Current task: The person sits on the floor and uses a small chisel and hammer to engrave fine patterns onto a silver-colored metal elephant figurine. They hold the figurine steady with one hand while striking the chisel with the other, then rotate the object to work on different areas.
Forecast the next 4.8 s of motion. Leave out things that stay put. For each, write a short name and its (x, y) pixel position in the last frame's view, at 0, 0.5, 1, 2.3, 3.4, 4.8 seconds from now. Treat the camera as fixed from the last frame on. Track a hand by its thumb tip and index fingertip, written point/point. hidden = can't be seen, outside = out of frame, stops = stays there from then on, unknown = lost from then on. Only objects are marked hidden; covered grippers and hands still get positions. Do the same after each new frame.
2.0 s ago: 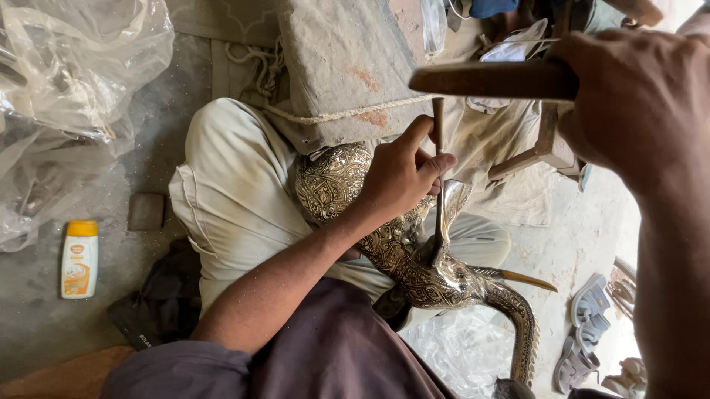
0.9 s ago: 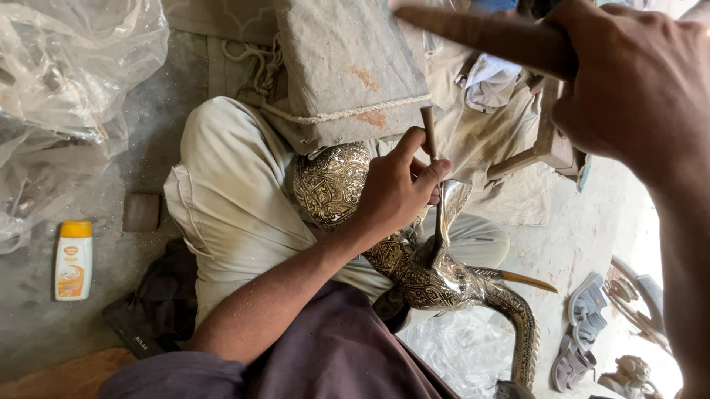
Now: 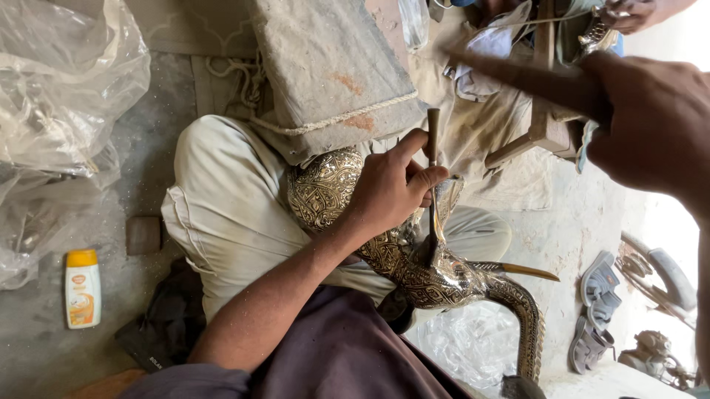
flat wooden mallet: (538, 82) (520, 82) (519, 97) (524, 50) (523, 121) (511, 127)
left hand: (447, 170)/(438, 147) (447, 173)/(431, 157) (445, 174)/(428, 159) (444, 180)/(429, 171) (446, 194)/(437, 176) (437, 187)/(422, 184)
right hand: (613, 131)/(589, 100) (582, 108)/(571, 78) (596, 125)/(575, 111) (576, 93)/(577, 57) (602, 127)/(574, 97) (607, 140)/(573, 111)

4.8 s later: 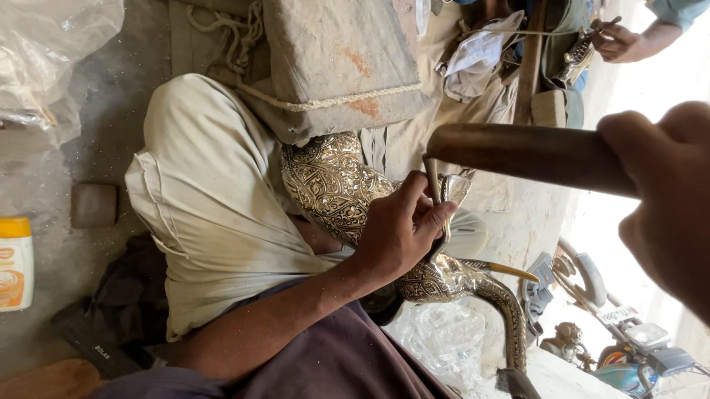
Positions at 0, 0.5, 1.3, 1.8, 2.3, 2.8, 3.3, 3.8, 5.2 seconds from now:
small engraving chisel: (436, 197) (434, 202) (444, 239) (447, 230) (452, 239) (436, 241) hidden hidden hidden
flat wooden mallet: (538, 155) (536, 162) (660, 190) (605, 229) (572, 233) (540, 235) (545, 245) (551, 248) (529, 289)
left hand: (452, 206)/(435, 199) (450, 211)/(432, 205) (464, 233)/(460, 215) (462, 245)/(454, 224) (464, 245)/(472, 227) (452, 242)/(448, 226) (453, 242)/(454, 216) (450, 246)/(461, 226) (449, 265)/(450, 243)
right hand: (636, 185)/(607, 151) (630, 177)/(612, 156) (646, 241)/(662, 227) (631, 257)/(655, 250) (644, 273)/(643, 262) (626, 265)/(624, 254) (628, 275)/(630, 253) (619, 286)/(629, 268) (593, 291)/(624, 269)

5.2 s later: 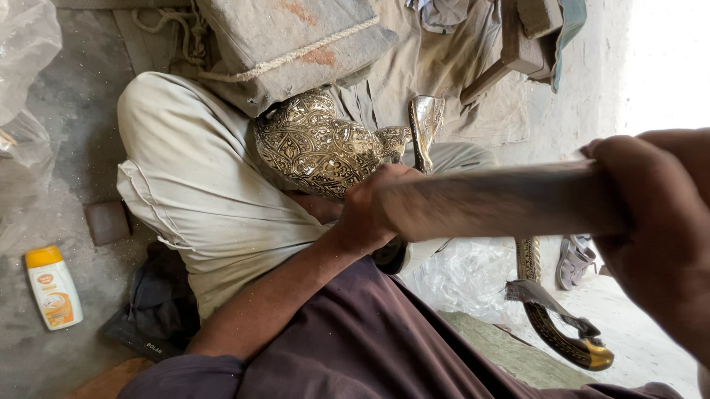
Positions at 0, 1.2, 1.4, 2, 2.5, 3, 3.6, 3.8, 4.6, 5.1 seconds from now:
small engraving chisel: hidden hidden hidden (404, 182) (409, 187) (414, 192) hidden hidden hidden hidden
flat wooden mallet: (510, 202) (533, 203) (540, 193) (577, 180) (526, 187) (585, 217) (513, 194) (511, 188) (513, 199) (539, 215)
left hand: (436, 204)/(426, 179) (427, 189)/(434, 184) (425, 190)/(444, 185) (418, 193)/(411, 165) (423, 196)/(435, 181) (423, 192)/(427, 181) (419, 199)/(421, 186) (424, 201)/(425, 179) (418, 203)/(421, 184) (427, 198)/(424, 179)
right hand: (579, 187)/(603, 150) (606, 184)/(618, 161) (614, 197)/(626, 189) (605, 196)/(620, 176) (599, 192)/(603, 172) (579, 221)/(604, 174) (585, 191)/(593, 164) (590, 195)/(591, 176) (590, 189)/(592, 167) (588, 198)/(592, 187)

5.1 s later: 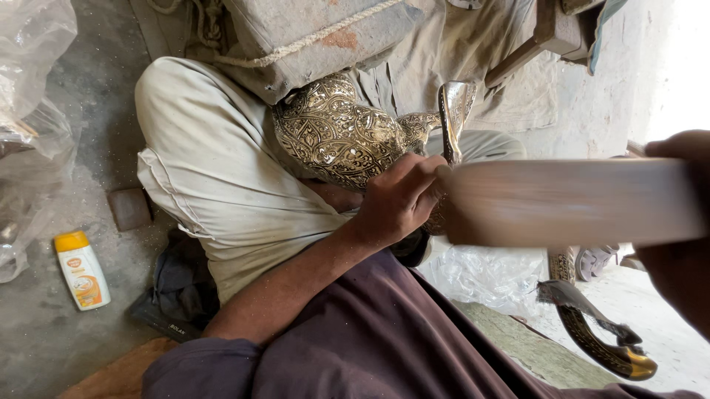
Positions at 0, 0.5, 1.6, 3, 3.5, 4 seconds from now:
flat wooden mallet: (577, 203) (559, 185) (661, 201) hidden hidden hidden
black cap: (180, 288) (180, 288) (180, 288) (163, 292) (127, 277) (110, 285)
left hand: (452, 184)/(450, 163) (446, 187)/(455, 164) (449, 189)/(461, 173) (193, 238)/(180, 224) (153, 199)/(137, 187) (149, 247)/(142, 239)

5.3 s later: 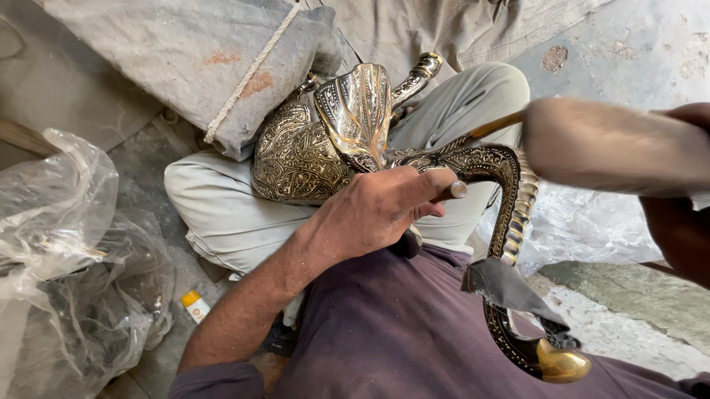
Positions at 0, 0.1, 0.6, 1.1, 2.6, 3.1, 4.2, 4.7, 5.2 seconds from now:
engraved metal elephant figurine: (361, 150) (361, 150) (361, 150) (361, 150) (361, 150) (361, 150) (385, 206) (393, 210) (426, 140)
small engraving chisel: (444, 193) (449, 196) (454, 193) (464, 198) (450, 179) (233, 198) (356, 111) (329, 137) (346, 240)
flat wooden mallet: (621, 150) (597, 161) (642, 149) (594, 190) (657, 181) hidden hidden hidden hidden
left hand: (445, 213)/(460, 180) (445, 212)/(461, 182) (446, 209)/(471, 174) (449, 207)/(485, 180) (450, 201)/(463, 180) (252, 198)/(233, 191) (383, 119)/(374, 136) (340, 134)/(350, 154) (363, 244)/(363, 219)
right hand: (643, 171)/(656, 133) (646, 172)/(652, 132) (613, 169)/(628, 138) (596, 174)/(615, 141) (621, 183)/(637, 160) (521, 201)/(523, 183) (600, 236)/(593, 193) (637, 256)/(622, 192) (547, 210)/(497, 149)

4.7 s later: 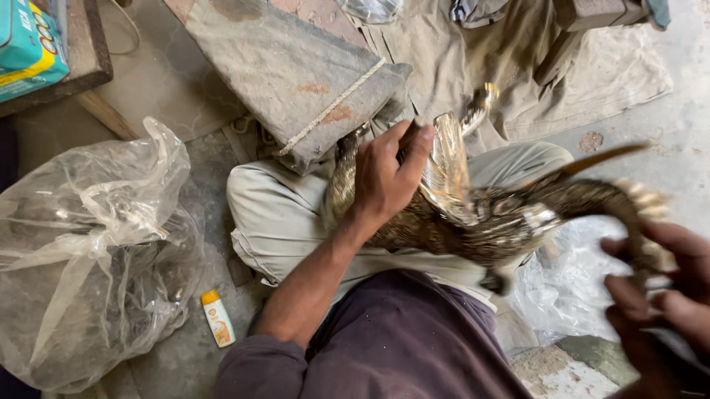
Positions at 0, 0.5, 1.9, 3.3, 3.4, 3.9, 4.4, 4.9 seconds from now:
engraved metal elephant figurine: (449, 211) (528, 149) (458, 214) (435, 198) (433, 193) (433, 193) (429, 183) (430, 181)
small engraving chisel: (410, 133) (407, 227) hidden (331, 138) (330, 135) (567, 89) (518, 120) (510, 102)
left hand: (427, 132)/(421, 153) (428, 231)/(423, 212) (450, 267)/(469, 272) (347, 116)/(349, 135) (342, 122)/(334, 110) (444, 106)/(434, 25) (417, 48)/(415, 85) (411, 48)/(414, 84)
right hand: (666, 292)/(654, 239) (641, 220)/(601, 167) (538, 370)/(512, 336) (497, 347)/(469, 334) (468, 273)/(466, 268) (493, 121)/(493, 113) (474, 135)/(477, 130) (463, 118)/(471, 113)

